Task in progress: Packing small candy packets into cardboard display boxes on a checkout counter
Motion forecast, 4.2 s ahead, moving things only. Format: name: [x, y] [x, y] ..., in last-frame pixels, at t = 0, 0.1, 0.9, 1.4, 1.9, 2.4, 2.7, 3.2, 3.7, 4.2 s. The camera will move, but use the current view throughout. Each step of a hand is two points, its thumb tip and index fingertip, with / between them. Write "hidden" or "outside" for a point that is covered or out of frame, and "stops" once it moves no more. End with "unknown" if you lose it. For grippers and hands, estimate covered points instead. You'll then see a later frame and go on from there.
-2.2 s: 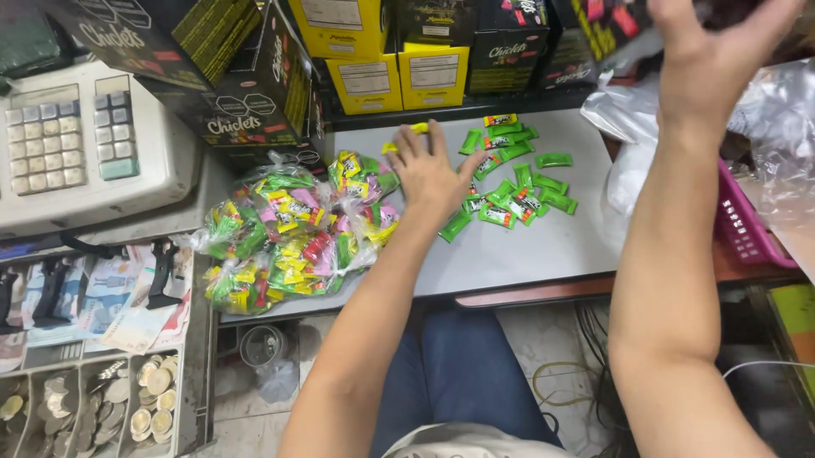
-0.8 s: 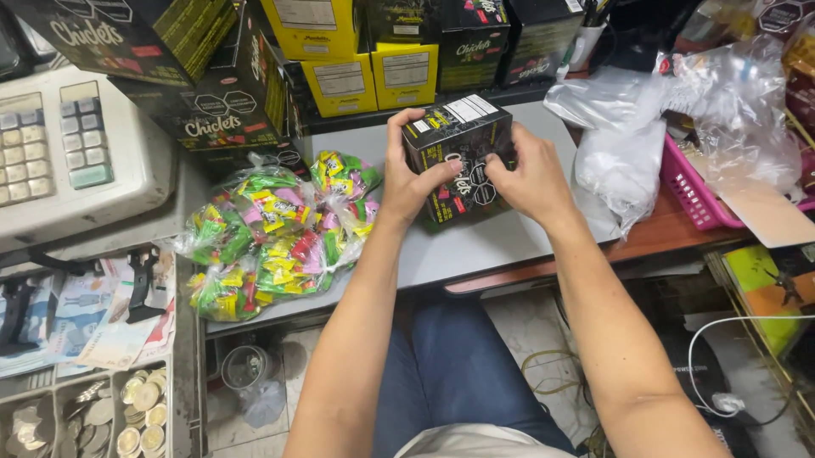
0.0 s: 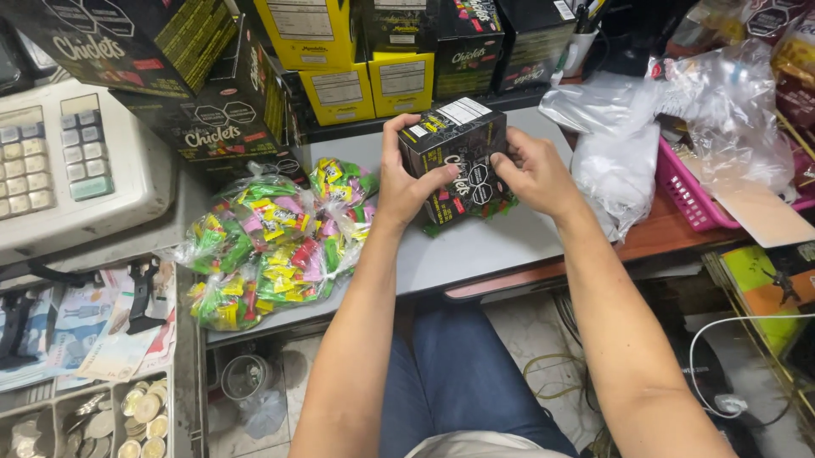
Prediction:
black Chiclets box: [456, 162] [456, 161] [433, 151] [428, 161] [424, 157] [421, 160] [420, 158] [415, 166] [411, 164] [426, 184]
left hand: [457, 171]/[417, 119] [456, 171]/[416, 119] [378, 144]/[405, 139] [387, 145]/[398, 129] [380, 148]/[396, 140] [387, 148]/[399, 138] [376, 151]/[392, 138] [364, 159]/[383, 140] [367, 144]/[387, 121] [387, 165]/[403, 122]
right hand: [492, 157]/[490, 154] [493, 156]/[490, 153] [470, 191]/[473, 154] [484, 197]/[477, 157] [473, 184]/[479, 155] [530, 143]/[519, 149] [537, 136]/[534, 141] [504, 133]/[510, 140] [456, 167]/[465, 116] [474, 224]/[501, 198]

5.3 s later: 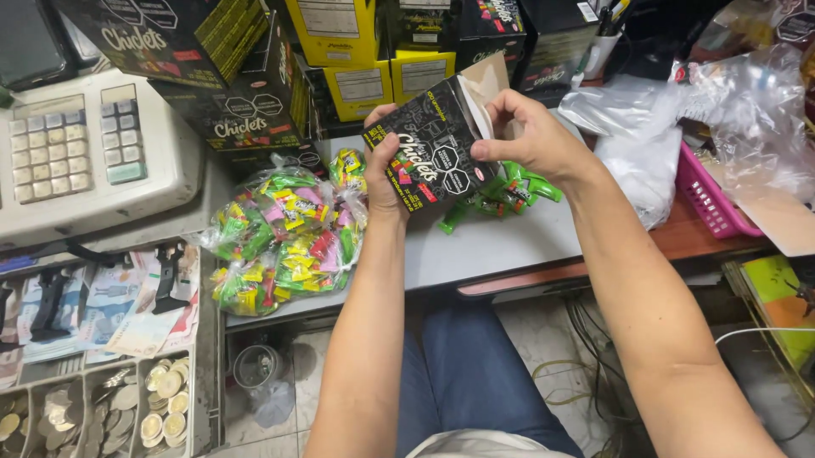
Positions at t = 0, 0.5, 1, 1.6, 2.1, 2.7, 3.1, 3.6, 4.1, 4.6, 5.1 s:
black Chiclets box: [430, 145] [444, 144] [445, 148] [466, 106] [438, 95] [455, 92] [499, 75] [509, 69] [522, 71] [520, 88] [537, 91]
left hand: [393, 134]/[389, 107] [427, 135]/[395, 109] [418, 126]/[380, 103] [463, 166]/[402, 76] [462, 129]/[399, 89] [489, 151]/[403, 84] [512, 233]/[430, 149] [512, 228]/[431, 153] [510, 225]/[435, 155] [510, 223]/[436, 155] [503, 207]/[431, 144]
right hand: [468, 159]/[482, 133] [476, 152]/[483, 131] [485, 156]/[486, 124] [522, 92]/[494, 91] [497, 106]/[507, 95] [448, 159]/[509, 86] [487, 111]/[546, 64] [505, 83]/[568, 39] [532, 79]/[610, 27] [529, 106]/[612, 42] [597, 92]/[535, 97]

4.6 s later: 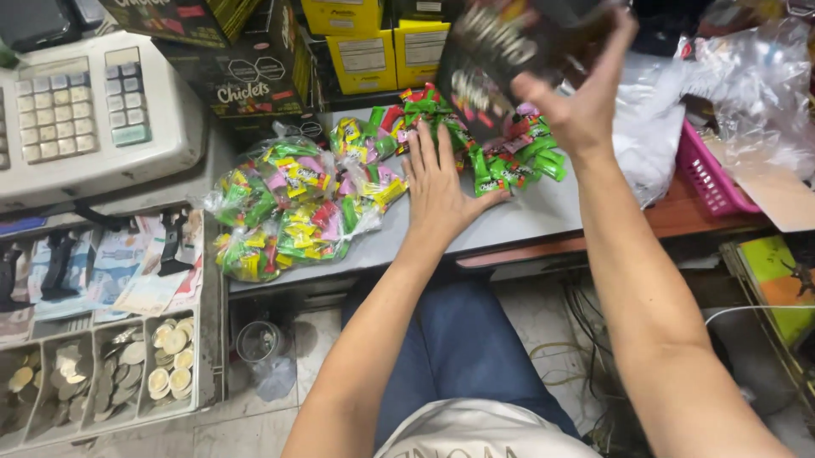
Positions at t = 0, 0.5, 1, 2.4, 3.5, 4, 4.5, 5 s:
black Chiclets box: [522, 53] [542, 57] [531, 127] [480, 237] [472, 215] outside outside outside
yellow Chiclets box: [341, 15] [341, 15] [341, 15] [341, 15] [341, 15] [341, 15] outside [446, 119]
left hand: [510, 196]/[438, 127] [503, 178]/[433, 113] [485, 153]/[475, 73] [444, 207]/[437, 191] [446, 186]/[448, 180] [383, 10]/outside [393, 18]/outside [442, 193]/[393, 132]
right hand: [530, 71]/[615, 5] [599, 57]/[537, 65] [566, 100]/[518, 137] [477, 203]/[475, 183] [501, 276]/[501, 140] outside [548, 23]/outside [520, 110]/[533, 46]

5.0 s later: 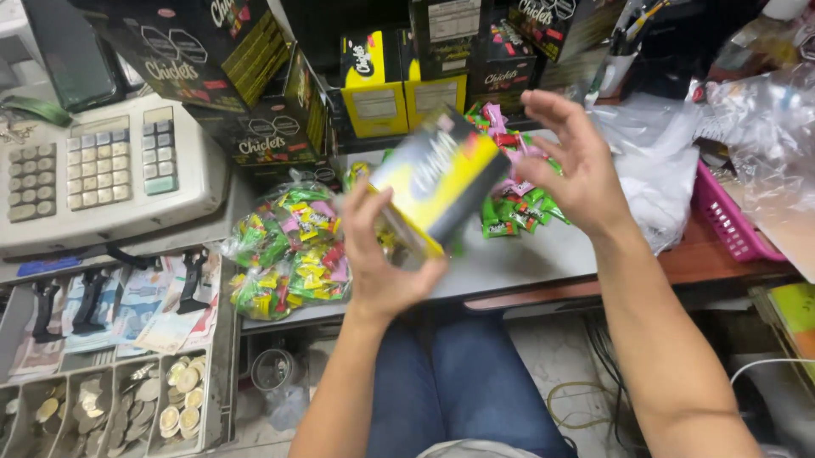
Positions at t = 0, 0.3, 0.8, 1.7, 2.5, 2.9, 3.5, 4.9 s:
yellow Chiclets box: [436, 181] [471, 269] [468, 261] [460, 263] [475, 265] [480, 276] [471, 270] [480, 268]
left hand: [438, 244]/[387, 191] [461, 320]/[409, 238] [454, 299]/[418, 222] [456, 248]/[456, 245] [466, 212]/[455, 223] [463, 204]/[455, 213] [463, 245]/[431, 201] [471, 283]/[445, 199]
right hand: [514, 166]/[527, 105] [499, 281]/[481, 210] [484, 257]/[466, 225] [482, 253]/[469, 219] [497, 222]/[501, 222] [499, 201]/[504, 208] [469, 202]/[461, 207] [452, 201]/[456, 180]

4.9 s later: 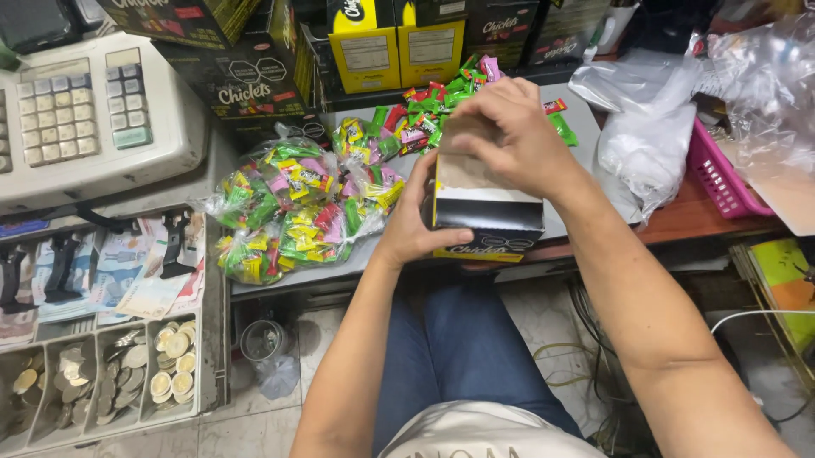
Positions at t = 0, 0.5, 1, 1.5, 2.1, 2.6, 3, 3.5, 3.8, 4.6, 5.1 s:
yellow Chiclets box: [488, 214] [488, 208] [473, 209] [469, 212] [478, 206] [513, 237] [515, 234] [522, 220] [493, 201] [460, 189] [454, 194]
left hand: [474, 235]/[446, 149] [509, 229]/[465, 180] [472, 191]/[444, 163] [504, 212]/[425, 143] [493, 220]/[435, 135] [525, 249]/[496, 181] [526, 233]/[483, 198] [525, 271]/[494, 200] [529, 271]/[483, 213] [481, 232]/[486, 213] [469, 228]/[484, 212]
right hand: [455, 148]/[460, 125] [487, 158]/[478, 148] [482, 175]/[477, 146] [442, 138]/[419, 120] [472, 158]/[473, 148] [533, 171]/[528, 165] [541, 186]/[515, 195] [521, 186]/[490, 162] [503, 187]/[504, 160] [471, 171]/[469, 161] [470, 152]/[450, 147]

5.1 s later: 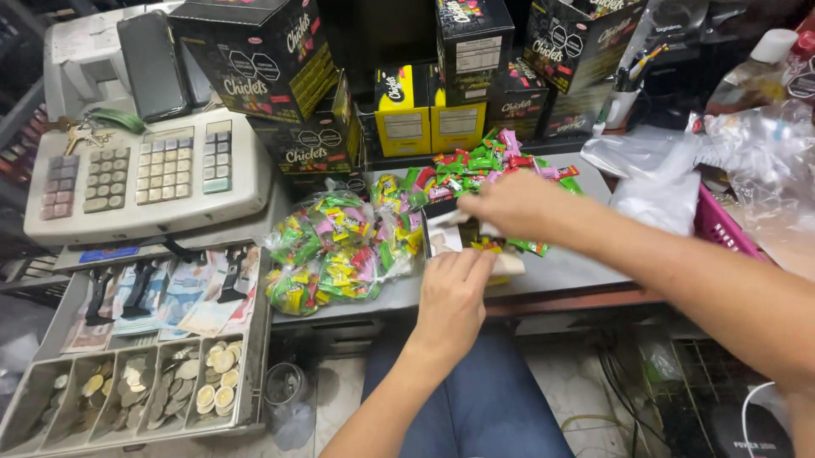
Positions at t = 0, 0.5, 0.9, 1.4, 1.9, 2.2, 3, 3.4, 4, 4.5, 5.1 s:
yellow Chiclets box: [469, 242] [477, 241] [479, 236] [477, 228] [476, 230] [476, 223] [474, 215] [572, 189] [522, 141] [552, 112] [575, 93]
batch of yellow candy packets: [484, 244] [484, 244] [484, 244] [484, 244] [484, 244] [484, 222] [476, 212] [572, 186] [496, 175] [453, 169] [477, 175]
left hand: [480, 271]/[494, 257] [455, 233]/[450, 230] [466, 229]/[454, 195] [463, 211]/[464, 185] [420, 209]/[449, 192] [430, 205]/[452, 180] [437, 219]/[444, 173] [492, 185]/[489, 133] [520, 241]/[451, 197] [546, 266]/[489, 197] [546, 266]/[504, 199]
right hand: [484, 207]/[467, 202] [480, 194]/[475, 172] [495, 190]/[480, 164] [480, 203]/[483, 156] [533, 196]/[510, 155] [547, 205]/[543, 182] [491, 291]/[498, 247] [537, 239]/[529, 203] [520, 149]/[566, 83] [537, 121]/[591, 45] [581, 99]/[637, 25]

